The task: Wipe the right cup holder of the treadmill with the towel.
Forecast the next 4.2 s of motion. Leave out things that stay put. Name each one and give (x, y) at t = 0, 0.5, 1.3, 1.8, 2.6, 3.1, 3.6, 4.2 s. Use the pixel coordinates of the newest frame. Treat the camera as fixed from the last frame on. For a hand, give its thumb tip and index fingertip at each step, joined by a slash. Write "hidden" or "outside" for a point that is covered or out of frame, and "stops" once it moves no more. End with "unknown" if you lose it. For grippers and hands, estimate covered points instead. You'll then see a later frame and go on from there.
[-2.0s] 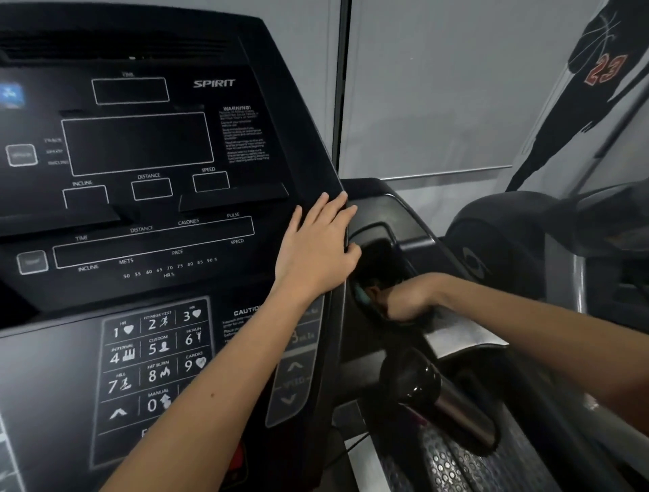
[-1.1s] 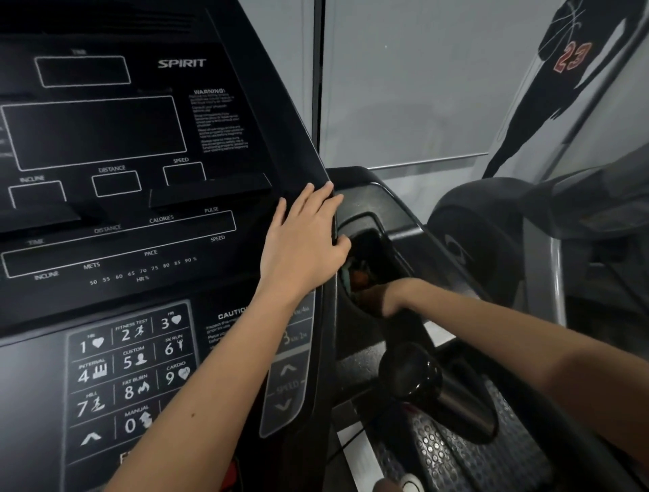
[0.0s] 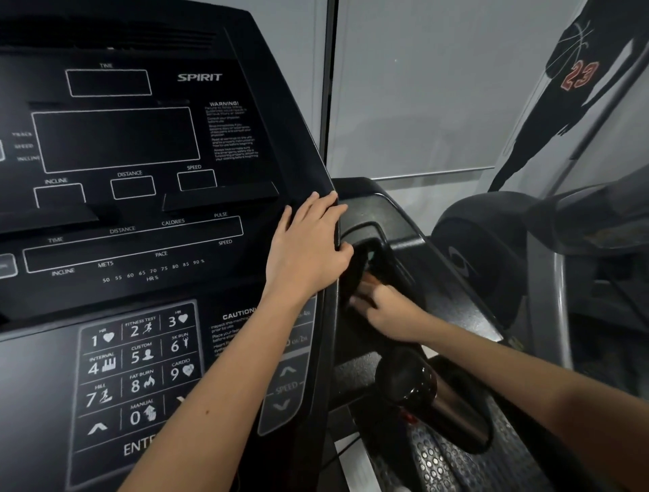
orange and dark green towel: (363, 276) (371, 271) (366, 285) (375, 288) (363, 289) (366, 267) (361, 275) (368, 297)
right hand: (347, 300)/(342, 299) (392, 303)/(361, 288) (381, 318)/(355, 299) (366, 295)/(360, 300) (363, 306)/(362, 303) (336, 265)/(332, 272) (341, 294)/(338, 283) (376, 319)/(367, 325)

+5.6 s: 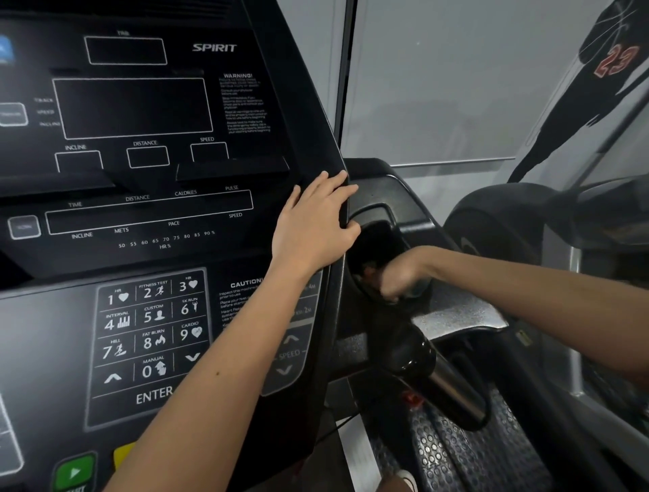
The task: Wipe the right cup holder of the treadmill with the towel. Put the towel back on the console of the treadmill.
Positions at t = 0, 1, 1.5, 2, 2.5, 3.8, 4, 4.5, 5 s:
orange and dark green towel: (375, 269) (370, 256) (366, 254) (404, 255) (378, 224) (391, 220) (387, 215) (396, 237) (361, 240)
left hand: (355, 215)/(357, 174) (355, 215)/(357, 175) (356, 215)/(358, 175) (355, 215)/(357, 175) (355, 214)/(357, 175) (355, 215)/(356, 175) (362, 215)/(360, 180) (386, 257)/(387, 207) (301, 186)/(306, 164)
right hand: (393, 295)/(390, 303) (360, 295)/(352, 294) (351, 296)/(337, 295) (408, 288)/(399, 264) (390, 264)/(364, 240) (360, 239)/(368, 220) (371, 225)/(372, 214) (412, 214)/(426, 185) (397, 191)/(398, 188)

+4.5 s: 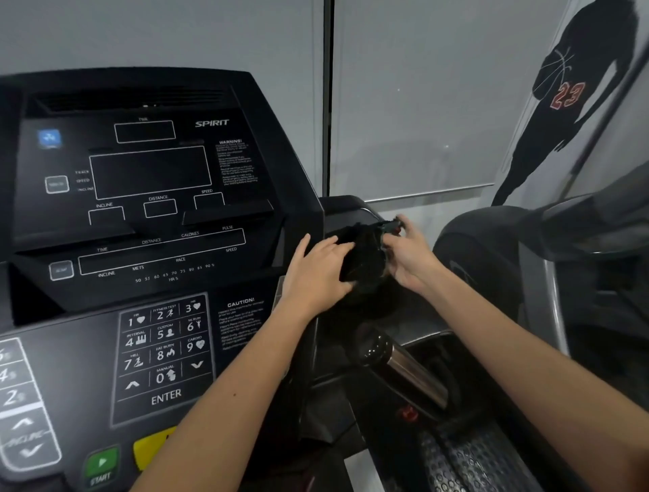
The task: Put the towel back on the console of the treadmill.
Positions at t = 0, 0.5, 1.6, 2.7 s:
orange and dark green towel: (367, 259) (331, 261) (63, 157) (68, 171)
left hand: (358, 276)/(356, 234) (278, 222)/(282, 205) (20, 167)/outside (11, 210)/(9, 170)
right hand: (378, 239)/(389, 215) (358, 220)/(360, 218) (109, 116)/(99, 117) (118, 193)/(113, 162)

